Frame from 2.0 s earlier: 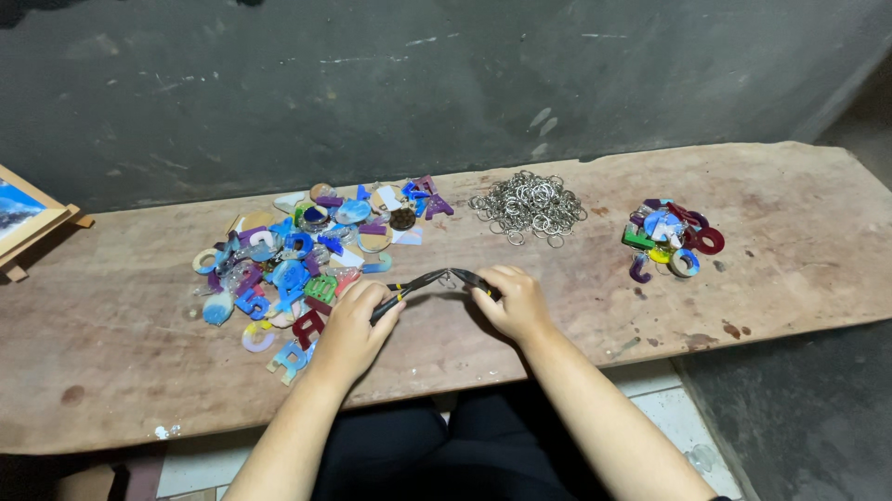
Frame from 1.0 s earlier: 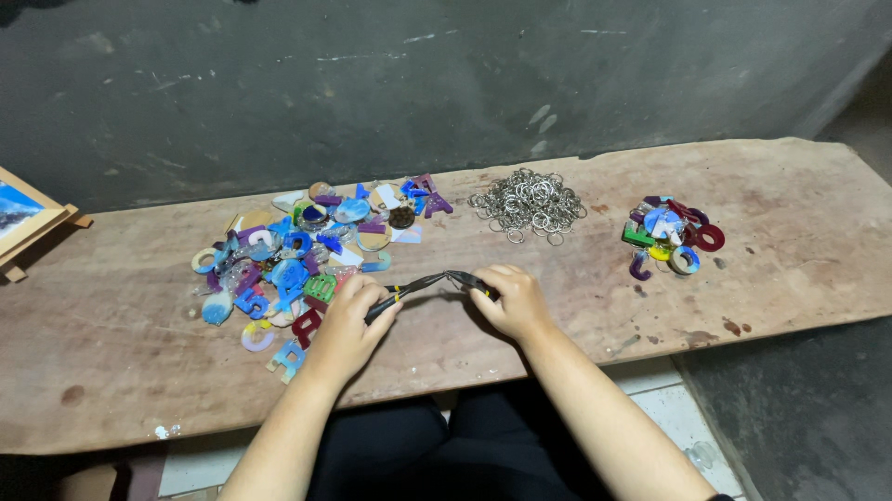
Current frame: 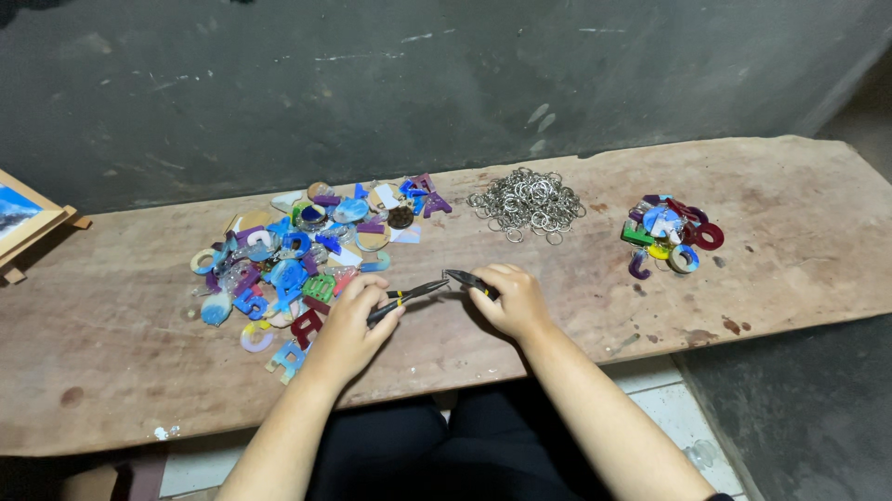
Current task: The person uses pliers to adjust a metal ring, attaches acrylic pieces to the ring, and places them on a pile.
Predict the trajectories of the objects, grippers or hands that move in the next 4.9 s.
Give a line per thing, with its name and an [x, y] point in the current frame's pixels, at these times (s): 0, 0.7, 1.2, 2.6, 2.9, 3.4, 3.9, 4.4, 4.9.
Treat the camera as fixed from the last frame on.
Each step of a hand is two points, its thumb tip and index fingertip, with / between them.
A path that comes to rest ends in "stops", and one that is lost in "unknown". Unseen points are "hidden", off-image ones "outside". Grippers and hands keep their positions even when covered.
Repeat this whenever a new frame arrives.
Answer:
black pliers with silver jaws: [477, 283] [474, 284] [473, 285] [473, 286] [472, 286] [473, 290] [473, 291] [469, 299] [475, 291]
metal key ring with chain: [445, 277] [440, 280] [442, 289] [438, 286] [438, 286] [439, 289] [443, 300] [436, 300] [444, 295]
right hand: [471, 289]/[470, 280] [470, 291]/[467, 281] [469, 290]/[468, 281] [469, 292]/[466, 281] [468, 293]/[465, 281] [466, 294]/[463, 283] [467, 294]/[464, 284] [461, 305]/[458, 296] [467, 297]/[460, 288]

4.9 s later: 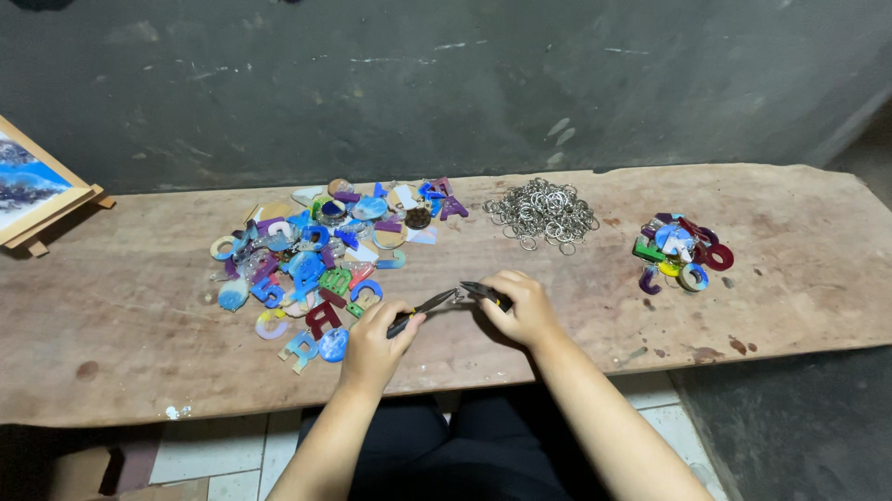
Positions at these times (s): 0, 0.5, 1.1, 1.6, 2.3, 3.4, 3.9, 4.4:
black pliers with silver jaws: [491, 294] [489, 299] [488, 298] [488, 298] [487, 297] [486, 330] [492, 332] [494, 335]
right hand: [482, 299]/[476, 290] [479, 303]/[472, 293] [480, 301]/[476, 296] [479, 300]/[478, 296] [477, 298]/[476, 291] [479, 321]/[465, 341] [491, 320]/[480, 345] [490, 319]/[481, 344]

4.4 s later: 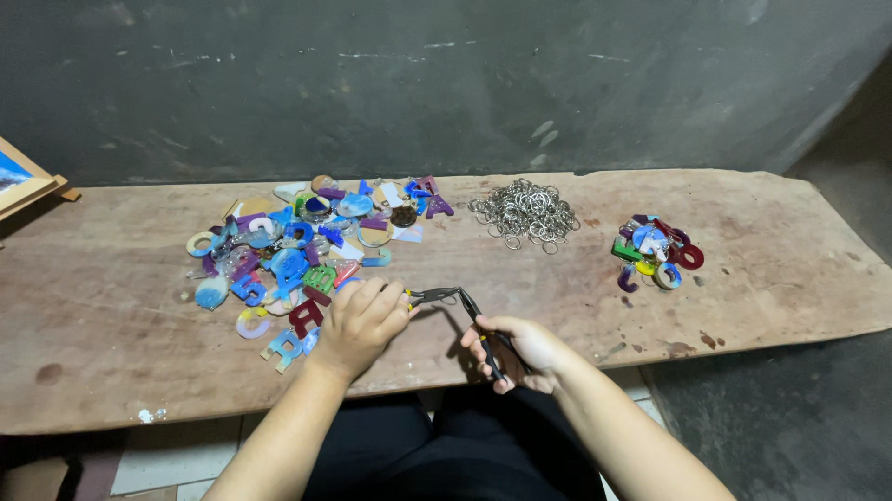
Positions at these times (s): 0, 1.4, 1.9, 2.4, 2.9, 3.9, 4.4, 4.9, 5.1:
black long-nose pliers with yellow trim: [417, 296] [413, 298] [395, 267] [413, 288] [415, 287] [402, 289] [405, 293] [407, 292] [397, 295]
black pliers with silver jaws: [482, 333] [482, 327] [488, 299] [479, 303] [478, 305] [460, 271] [460, 265] [459, 256] [462, 241]
metal key ring with chain: [450, 298] [450, 298] [445, 259] [444, 283] [449, 287] [447, 287] [447, 287] [451, 272] [457, 256]
left hand: [409, 304]/[408, 300] [410, 309]/[397, 299] [401, 276]/[381, 273] [414, 296]/[401, 286] [414, 295]/[398, 293] [402, 292]/[381, 297] [404, 309]/[386, 299] [396, 302]/[391, 302] [411, 282]/[418, 252]
right hand: [479, 316]/[469, 342] [471, 320]/[467, 336] [480, 293]/[477, 306] [472, 298]/[470, 313] [469, 301]/[468, 315] [460, 286]/[462, 277] [458, 280]/[465, 272] [462, 273]/[468, 262] [466, 257]/[472, 245]

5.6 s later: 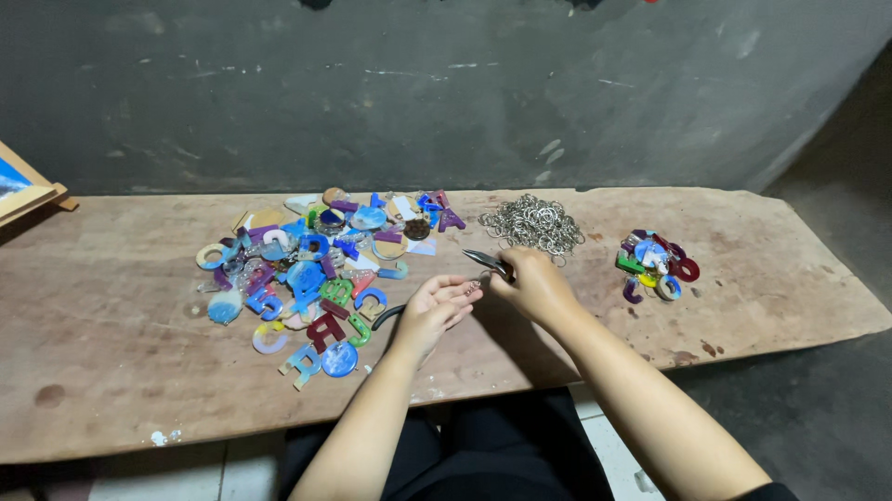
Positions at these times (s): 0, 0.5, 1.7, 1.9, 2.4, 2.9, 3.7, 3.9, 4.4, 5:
black pliers with silver jaws: [495, 264] [501, 270] [502, 300] [501, 301] [501, 306] [501, 309] [498, 310] stops
metal key ring with chain: [478, 281] [480, 290] [473, 298] [472, 297] [471, 299] [471, 305] [466, 299] [466, 298] stops
left hand: [461, 309]/[464, 279] [471, 299]/[461, 287] [466, 299]/[463, 284] [467, 300]/[454, 274] [469, 300]/[463, 286] [469, 303]/[459, 286] [464, 302]/[451, 289] stops
right hand: [493, 281]/[499, 272] [495, 284]/[507, 283] [510, 312]/[509, 297] [510, 310]/[508, 297] [505, 317]/[503, 302] [504, 320]/[502, 306] [499, 322]/[503, 307] [499, 321]/[504, 306] [493, 320]/[498, 307] [492, 318]/[497, 305]

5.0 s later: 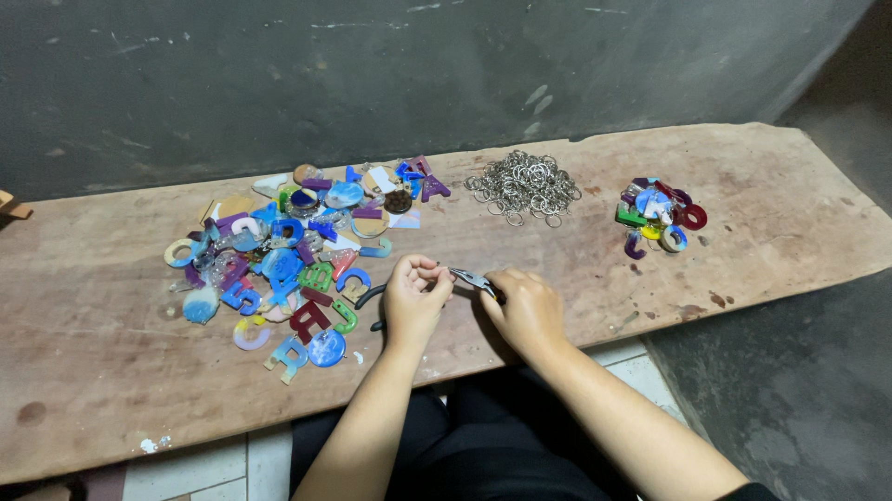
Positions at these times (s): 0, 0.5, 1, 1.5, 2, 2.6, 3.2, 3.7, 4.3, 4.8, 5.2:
black pliers with silver jaws: [481, 283] [481, 260] [470, 238] [475, 244] [477, 248] [467, 266] stops
metal key ring with chain: [446, 271] [454, 261] [436, 236] [439, 246] [447, 255] [427, 277] stops
pink-red acrylic letter: [341, 264] [341, 264] [341, 264] [349, 256] [396, 249] [421, 258] [429, 272] [427, 273] [430, 273] [423, 274] [421, 279]
left hand: [448, 274]/[433, 267] [430, 263]/[442, 269] [403, 270]/[417, 255] [347, 266]/[326, 250] [399, 253]/[386, 233] [415, 266]/[419, 239] [419, 281]/[428, 259] [418, 281]/[427, 259] [418, 278]/[427, 262] [417, 281]/[421, 262] [422, 284]/[420, 263]
right hand: [481, 294]/[486, 279] [482, 272]/[485, 256] [472, 250]/[473, 233] [477, 255]/[479, 239] [477, 257]/[478, 243] [466, 275]/[464, 261] stops

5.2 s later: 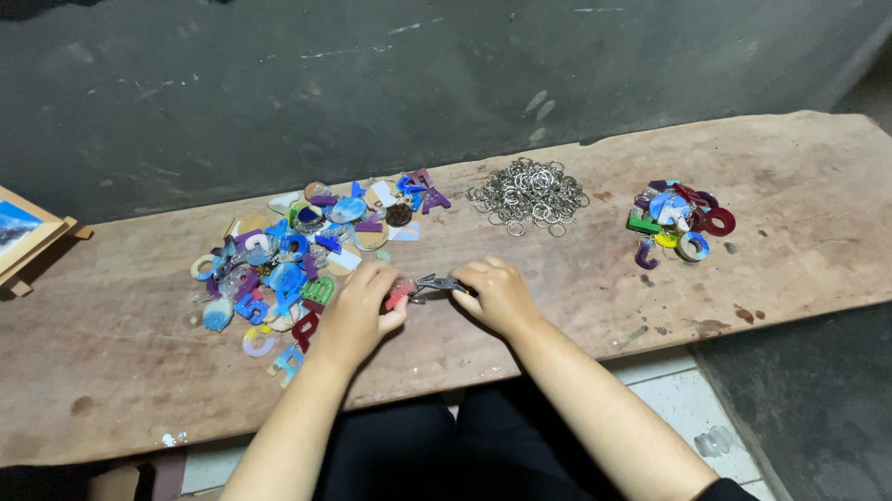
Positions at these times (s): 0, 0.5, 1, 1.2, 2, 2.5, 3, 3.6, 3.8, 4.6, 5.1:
black pliers with silver jaws: [452, 284] [453, 283] [451, 283] [455, 276] [448, 294] [450, 283] [481, 260] [479, 262] [475, 269] [451, 286] [452, 285]
metal key ring with chain: [417, 295] [420, 294] [418, 293] [421, 286] [436, 294] [445, 299] [448, 293] [446, 300] [433, 289] [418, 289] [419, 299]
pink-red acrylic letter: [399, 294] [402, 296] [405, 287] [406, 292] [375, 283] [376, 281] [376, 281] [376, 281] [376, 281] hidden hidden
left hand: [404, 298]/[402, 277] [409, 300]/[405, 280] [401, 291]/[410, 278] [411, 295]/[414, 281] [382, 282]/[373, 262] [418, 320]/[417, 312] [447, 303]/[443, 300] [436, 289]/[436, 286] [435, 286]/[429, 279] [415, 286]/[415, 282] [418, 299]/[416, 283]
right hand: [451, 292]/[450, 277] [452, 291]/[451, 277] [452, 291]/[450, 277] [456, 285]/[453, 271] [448, 302]/[442, 287] [453, 295]/[451, 280] [475, 267]/[470, 257] [474, 268]/[469, 261] [468, 273]/[465, 265] [450, 294]/[451, 279] [451, 295]/[451, 278]

